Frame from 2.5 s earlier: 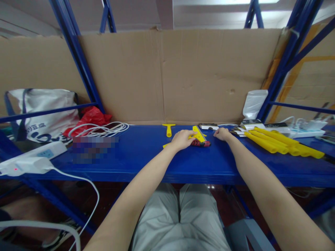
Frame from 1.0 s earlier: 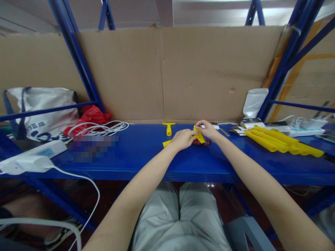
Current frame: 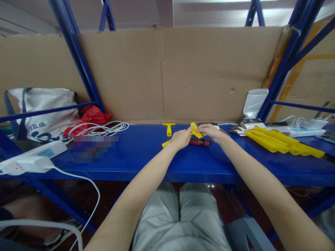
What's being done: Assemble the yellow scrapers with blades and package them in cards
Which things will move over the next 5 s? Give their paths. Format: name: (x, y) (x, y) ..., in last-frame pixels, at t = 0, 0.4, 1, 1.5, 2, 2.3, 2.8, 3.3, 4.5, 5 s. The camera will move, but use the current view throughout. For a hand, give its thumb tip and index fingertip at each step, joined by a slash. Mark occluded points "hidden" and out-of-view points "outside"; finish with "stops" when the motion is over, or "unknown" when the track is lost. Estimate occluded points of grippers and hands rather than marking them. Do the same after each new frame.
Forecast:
thin metal blade: hidden hidden hidden hidden hidden hidden (204, 124) (193, 126) (189, 121) (188, 120)
left hand: (190, 136)/(192, 126) (188, 133)/(190, 122) (184, 127)/(183, 126) (187, 130)/(185, 129) (189, 132)/(187, 130) stops
right hand: (193, 129)/(196, 132) (198, 123)/(196, 125) (221, 134)/(218, 129) (219, 133)/(217, 129) (220, 132)/(218, 130) (219, 133)/(216, 132) (208, 128)/(206, 126) (193, 129)/(196, 127) (193, 126)/(196, 125) (193, 123)/(193, 127)

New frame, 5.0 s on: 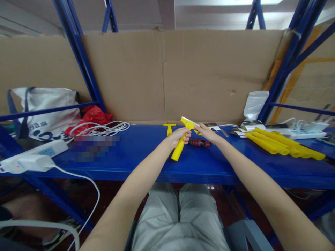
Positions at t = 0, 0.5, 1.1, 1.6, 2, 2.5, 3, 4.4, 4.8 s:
red and black screwdriver: (197, 143) (197, 143) (197, 139) (208, 125) (211, 120) (209, 120) (209, 120) (207, 121) (207, 119)
left hand: (191, 132)/(189, 131) (186, 130)/(184, 129) (185, 130)/(183, 129) (185, 133)/(184, 132) stops
right hand: (193, 124)/(193, 128) (197, 142)/(199, 138) (203, 139)/(206, 139) (214, 112)/(215, 118) (223, 107)/(220, 110) (221, 107)/(218, 111) (221, 107)/(218, 110) (218, 109)/(222, 115) (218, 109)/(218, 113)

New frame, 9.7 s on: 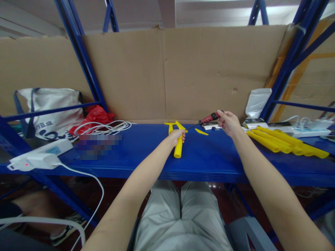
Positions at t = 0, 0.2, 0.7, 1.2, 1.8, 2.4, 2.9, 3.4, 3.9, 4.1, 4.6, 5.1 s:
yellow long-handled scraper: (180, 139) (180, 139) (180, 138) (180, 137) (183, 135) (186, 137) (186, 138) (186, 137) stops
red and black screwdriver: (208, 119) (209, 119) (210, 122) (193, 135) (194, 139) stops
left hand: (185, 133)/(185, 131) (186, 132)/(185, 130) (185, 129)/(184, 129) (184, 129)/(184, 128) (186, 134)/(192, 124) (189, 137)/(196, 130) (190, 137)/(197, 131) (190, 138)/(197, 131) (190, 137)/(197, 131) (190, 137)/(198, 131) stops
right hand: (217, 109)/(223, 115) (218, 109)/(224, 114) (216, 111)/(224, 116) (198, 134)/(202, 133) (203, 137)/(204, 136) (218, 132)/(216, 130) (215, 130)/(214, 129) (213, 131)/(212, 133) (204, 128)/(204, 129) (199, 130)/(200, 130) (200, 131)/(201, 132) (203, 125)/(202, 125)

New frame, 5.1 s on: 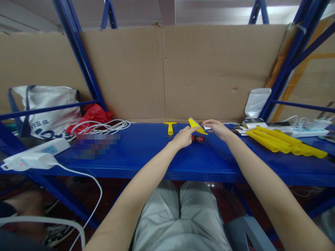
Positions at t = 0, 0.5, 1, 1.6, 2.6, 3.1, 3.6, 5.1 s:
left hand: (190, 135)/(198, 128) (190, 135)/(199, 129) (191, 135)/(199, 130) (189, 135)/(198, 129) (188, 135)/(199, 127) (189, 132)/(188, 117) (193, 134)/(191, 122) (194, 135)/(192, 124)
right hand: (203, 125)/(202, 124) (202, 129)/(203, 131) (203, 130)/(204, 131) (203, 129)/(203, 131) (201, 127)/(201, 130) (223, 131)/(220, 128) (219, 131)/(216, 128) (217, 132)/(214, 133)

